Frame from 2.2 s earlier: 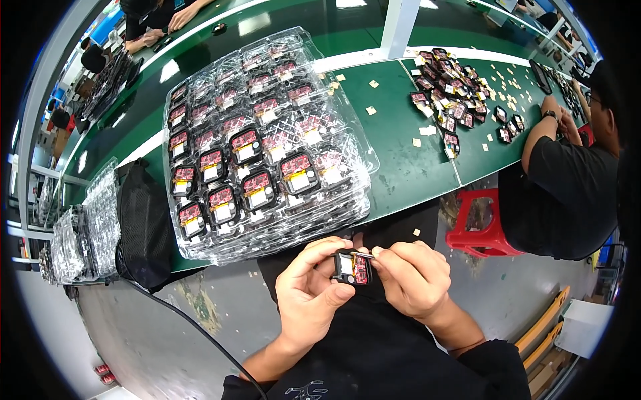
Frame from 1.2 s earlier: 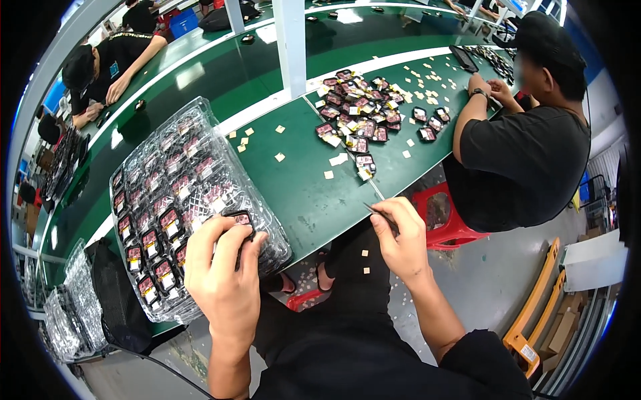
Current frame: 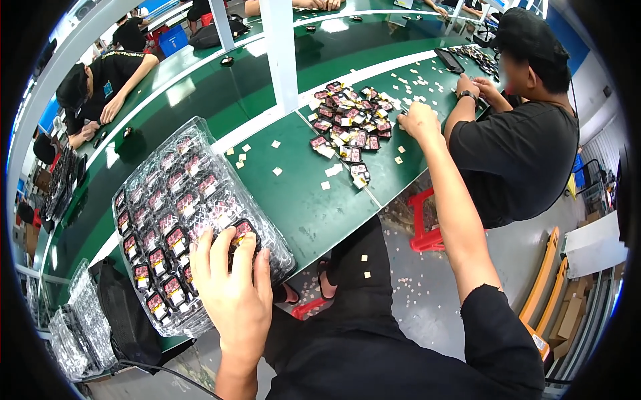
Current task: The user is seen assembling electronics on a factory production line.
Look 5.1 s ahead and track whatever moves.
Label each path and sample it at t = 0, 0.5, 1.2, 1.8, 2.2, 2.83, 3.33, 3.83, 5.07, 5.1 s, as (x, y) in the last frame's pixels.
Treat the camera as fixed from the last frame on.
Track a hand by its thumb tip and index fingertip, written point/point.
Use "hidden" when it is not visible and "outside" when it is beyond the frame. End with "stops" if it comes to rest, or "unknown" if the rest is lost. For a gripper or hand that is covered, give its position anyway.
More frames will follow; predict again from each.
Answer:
metal tweezers: hidden hidden hidden hidden (286, 199) (338, 297) (344, 335) (348, 321) (295, 300) (295, 300)
black module with red circuit board: hidden hidden hidden hidden hidden (320, 273) (307, 310) (306, 301) (273, 317) (274, 317)
left hand: (258, 255)/(248, 239) (255, 255)/(247, 240) (258, 257)/(249, 241) (262, 262)/(246, 236) (300, 306)/(292, 295) (295, 315)/(286, 281) (286, 312)/(297, 287) (315, 315)/(289, 300) (286, 338)/(259, 296) (288, 338)/(260, 296)
right hand: (402, 118)/(412, 113) (415, 123)/(426, 115) (423, 117)/(430, 107) (364, 155)/(369, 136) (286, 205)/(286, 176) (308, 303)/(294, 237) (320, 326)/(302, 309) (306, 324)/(303, 298) (316, 300)/(307, 297) (316, 300)/(307, 296)

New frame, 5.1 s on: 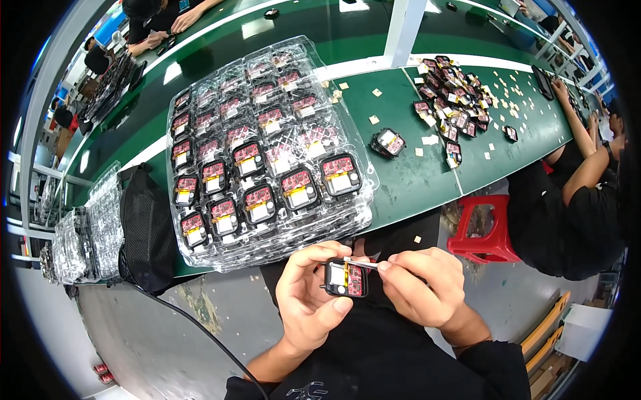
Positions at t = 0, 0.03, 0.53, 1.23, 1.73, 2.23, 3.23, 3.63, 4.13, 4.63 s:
metal tweezers: (367, 264) (366, 264) (369, 266) (413, 158) (410, 157) (431, 283) (378, 254) (378, 256) (378, 258) (382, 250)
black module with red circuit board: (347, 278) (346, 278) (348, 280) (302, 218) (286, 143) stops
black module with red circuit board: (390, 142) (390, 142) (390, 142) (390, 142) (392, 138) (387, 257) (364, 269) (366, 269) (363, 271) (359, 266)
left hand: (349, 305)/(328, 248) (350, 306)/(329, 249) (354, 308)/(332, 253) (316, 235)/(282, 204) (292, 159)/(280, 134) (383, 297)/(373, 219) (370, 294)/(353, 236) (372, 296)/(349, 239) (361, 292)/(351, 241) (350, 285)/(351, 241)
right hand: (386, 270)/(386, 264) (386, 270)/(386, 263) (381, 273)/(384, 262) (402, 164)/(410, 149) (393, 155)/(407, 144) (376, 292)/(408, 251) (377, 261)/(386, 250) (376, 263)/(385, 254) (376, 263)/(385, 254) (380, 258)/(390, 246)

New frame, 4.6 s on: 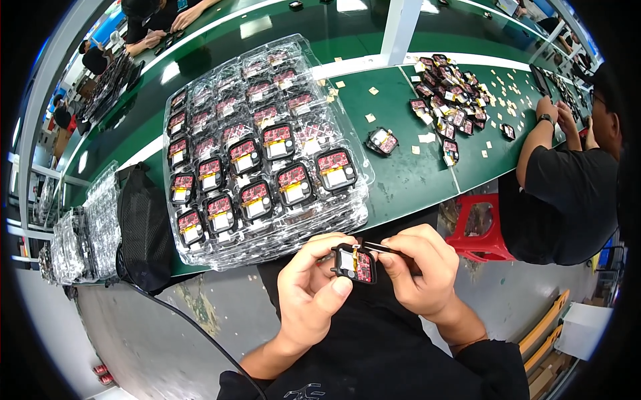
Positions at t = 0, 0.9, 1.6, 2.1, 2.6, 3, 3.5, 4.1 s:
metal tweezers: (379, 248) (371, 255) (374, 255) (409, 215) (392, 149) (432, 192) (420, 269) (372, 248)
black module with red circuit board: (355, 264) (357, 266) (361, 267) (346, 280) (317, 134) (326, 120) (321, 126) (321, 126)
black module with red circuit board: (383, 141) (383, 141) (383, 141) (383, 141) (383, 139) (405, 163) (378, 255) (363, 265)
left hand: (346, 283)/(346, 239) (357, 285)/(349, 243) (361, 286)/(351, 242) (354, 305)/(331, 246) (326, 147)/(314, 125) (337, 146)/(324, 112) (383, 289)/(368, 220) (374, 297)/(353, 234)
right hand: (376, 256)/(386, 244) (376, 263)/(382, 250) (376, 262)/(384, 250) (397, 214)/(398, 202) (384, 152)/(391, 140) (401, 186)/(416, 164) (376, 294)/(408, 238) (390, 256)/(383, 236)

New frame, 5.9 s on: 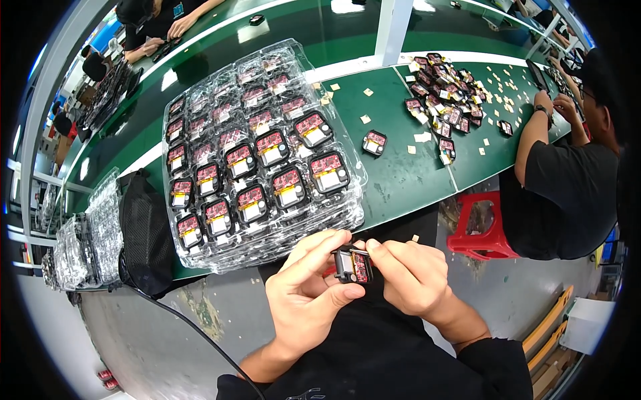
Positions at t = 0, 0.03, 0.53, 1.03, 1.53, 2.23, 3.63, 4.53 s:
metal tweezers: (365, 252) (364, 251) (391, 156) (382, 157) (416, 281) (385, 260) (361, 261) (360, 261)
black module with red circuit board: (353, 265) (352, 264) (242, 197) (193, 151) (200, 144) stops
black module with red circuit board: (375, 143) (375, 143) (375, 143) (377, 148) (375, 246) (340, 274) (345, 276) (346, 273)
left hand: (365, 290)/(342, 232) (363, 288)/(340, 232) (267, 213)/(224, 174) (209, 147)/(192, 140) (361, 298)/(333, 212) (359, 299)/(320, 248) (354, 298)/(332, 242) (352, 294)/(333, 238)
right hand: (381, 262)/(371, 240) (380, 261)/(369, 240) (386, 165)/(387, 149) (375, 160)/(379, 144) (362, 281)/(395, 226) (368, 298)/(370, 254) (364, 265)/(371, 253) (367, 264)/(374, 253)

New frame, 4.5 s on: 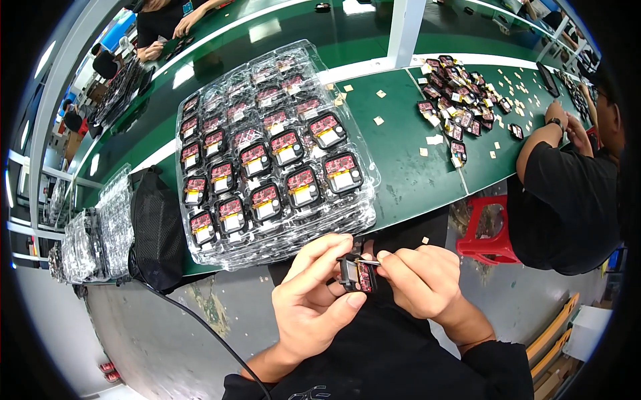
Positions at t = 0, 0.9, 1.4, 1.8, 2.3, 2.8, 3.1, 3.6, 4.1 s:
metal tweezers: (372, 262) hidden hidden hidden (460, 170) (434, 256) (423, 269) (422, 256) (415, 255)
black module with red circuit board: (358, 274) (236, 132) (241, 126) stops
black module with red circuit board and loose battery: (458, 153) (458, 153) (458, 153) (458, 153) (458, 153) (424, 238) (416, 251) (402, 253) (403, 246)
left hand: (363, 294)/(346, 238) (246, 139)/(233, 117) (397, 314)/(398, 291) (416, 326)/(414, 305) (409, 304)/(408, 286) (422, 271)/(411, 223) (416, 271)/(414, 231) (386, 254)/(394, 242) (387, 256)/(391, 247)

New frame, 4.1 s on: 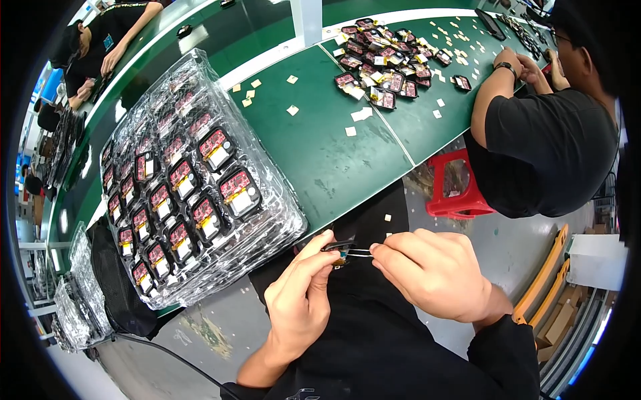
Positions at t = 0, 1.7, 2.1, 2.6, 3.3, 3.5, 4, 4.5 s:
metal tweezers: (361, 253) (358, 252) (365, 274) (363, 270) (365, 246) (369, 245) (369, 245) (369, 250)
black module with red circuit board and loose battery: (338, 251) (334, 254) (333, 260) (324, 256) stops
left hand: (329, 260)/(331, 250) (323, 261)/(324, 251) (319, 264)/(322, 252) (308, 259)/(312, 244) (343, 279)/(323, 246) (335, 276)/(316, 243) (327, 270)/(315, 243) (326, 267)/(311, 254)
right hand: (388, 265)/(383, 249) (380, 258)/(380, 251) (382, 274)/(383, 263) (381, 273)/(375, 263) (345, 270)/(351, 240) (351, 271)/(352, 243) (355, 259)/(356, 242) (355, 266)/(352, 249)

